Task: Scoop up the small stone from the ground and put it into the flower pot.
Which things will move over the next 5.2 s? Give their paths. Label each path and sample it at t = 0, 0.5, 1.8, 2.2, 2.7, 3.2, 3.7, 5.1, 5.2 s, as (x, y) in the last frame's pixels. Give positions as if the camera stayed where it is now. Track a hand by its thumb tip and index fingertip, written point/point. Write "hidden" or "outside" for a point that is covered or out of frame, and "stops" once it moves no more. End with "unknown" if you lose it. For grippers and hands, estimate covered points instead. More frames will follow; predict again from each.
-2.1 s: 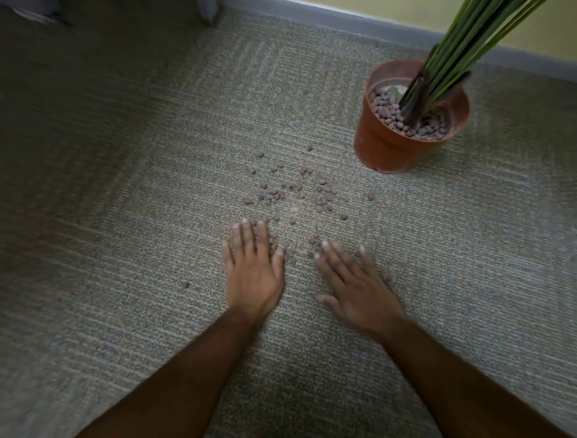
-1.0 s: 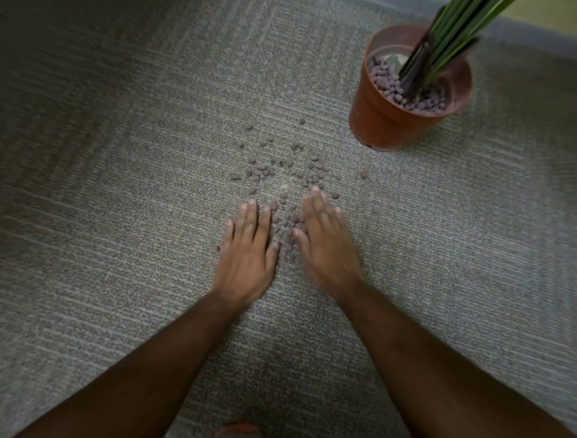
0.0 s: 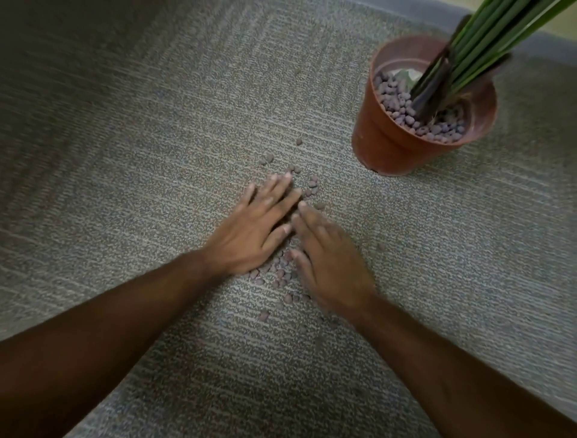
small brown clay pebbles: (285, 248) (288, 245) (290, 261) (293, 259) (295, 255) (301, 256) (310, 251) (305, 268) (305, 268)
left hand: (290, 216)/(293, 180) (306, 180)/(313, 151) (215, 242)/(199, 205) (280, 274)/(260, 236) (297, 338)/(301, 280) (305, 277)/(301, 216) (309, 249)/(304, 211) (308, 268)/(307, 238) (307, 266)/(306, 244)
right hand: (300, 242)/(304, 210) (298, 206)/(314, 174) (358, 320)/(380, 293) (329, 305)/(358, 286) (366, 327)/(390, 303) (296, 332)/(327, 279) (305, 263)/(333, 223) (290, 284)/(318, 248) (293, 281)/(317, 253)

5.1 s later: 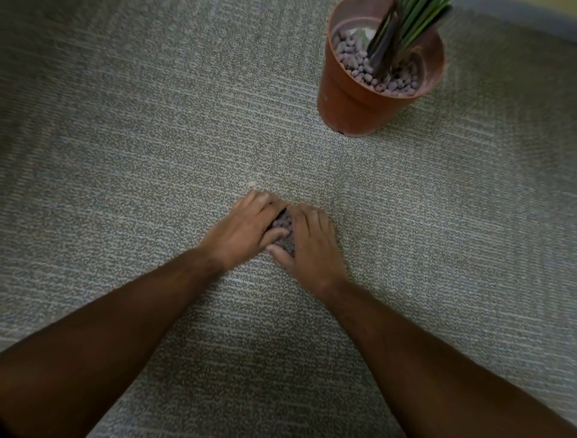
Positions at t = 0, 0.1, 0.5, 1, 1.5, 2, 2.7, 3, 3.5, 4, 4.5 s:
small brown clay pebbles: (283, 229) (283, 230) (285, 227) (279, 227) (282, 221) (308, 207) (370, 108) (395, 32) (398, 17) (377, 41) (299, 241)
left hand: (285, 228)/(282, 202) (284, 227)/(282, 208) (281, 220)/(278, 215) (280, 202)/(269, 217) (286, 186)/(266, 210) (288, 160)/(297, 174) (357, 40)/(378, 47) outside outside outside (361, 18)/(376, 18)
right hand: (270, 245)/(294, 209) (273, 243)/(293, 215) (279, 233)/(292, 227) (284, 225)/(290, 221) (292, 202)/(300, 214) (338, 200)/(342, 205) (382, 127)/(373, 100) (443, 70)/(430, 51) (447, 15)/(434, 11) outside (436, 59)/(410, 73)

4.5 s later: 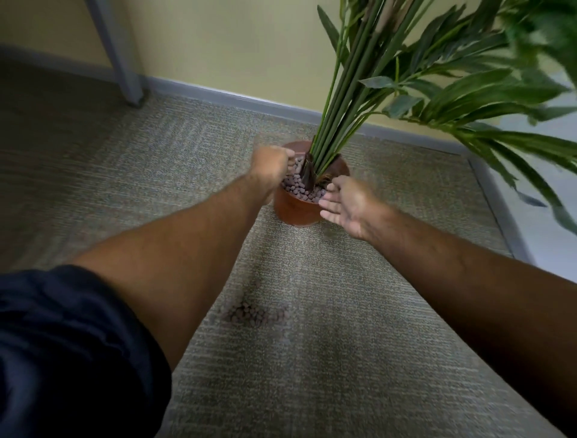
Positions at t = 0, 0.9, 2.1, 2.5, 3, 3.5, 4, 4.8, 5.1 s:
small brown clay pebbles: (257, 314) (254, 316) (262, 315) (263, 313) (265, 300) (291, 289) (298, 301) (358, 184) (335, 178)
left hand: (285, 164)/(295, 163) (262, 323)/(245, 278) (261, 308)/(250, 307) (266, 311)/(255, 306) (254, 276)/(246, 293) (260, 271)/(276, 278) (291, 287)/(297, 276) (338, 173)/(352, 165) (331, 174)/(342, 162)
right hand: (333, 185)/(323, 190) (248, 340)/(265, 283) (259, 314)/(269, 310) (260, 317)/(269, 310) (269, 290)/(277, 300) (303, 266)/(300, 270) (294, 283)/(284, 280) (357, 175)/(358, 173) (353, 145)/(334, 158)

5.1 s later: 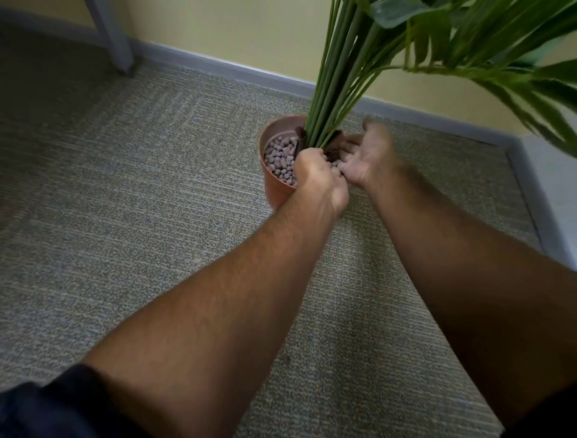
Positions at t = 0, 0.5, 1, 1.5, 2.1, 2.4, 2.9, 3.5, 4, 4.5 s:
small brown clay pebbles: (334, 161) (309, 173) (236, 326) (240, 335) (247, 330) (247, 330) (252, 296) (286, 298) (303, 291) (315, 244)
left hand: (327, 154)/(340, 139) (300, 222)/(318, 204) (191, 317)/(170, 288) (231, 338)/(232, 309) (241, 325)/(235, 321) (245, 320)/(230, 327) (234, 276)/(227, 307) (260, 274)/(275, 292) (278, 257)/(295, 286) (275, 206)/(283, 210)
right hand: (359, 120)/(337, 137) (339, 183)/(333, 174) (252, 370)/(277, 318) (245, 337)/(242, 317) (251, 324)/(258, 326) (250, 322)/(259, 325) (269, 291)/(271, 307) (294, 273)/(291, 291) (300, 279)/(290, 283) (324, 232)/(316, 225)

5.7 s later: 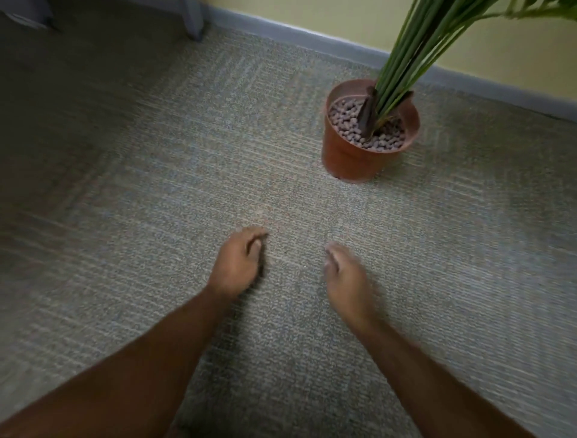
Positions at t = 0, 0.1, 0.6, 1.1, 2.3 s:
left hand: (257, 247)/(265, 236) (259, 266)/(265, 247) (255, 289)/(270, 272) (299, 266)/(305, 264) (360, 98)/(367, 96)
right hand: (325, 262)/(324, 246) (305, 276)/(304, 256) (289, 281)/(281, 260) (304, 267)/(295, 258) (418, 118)/(412, 123)

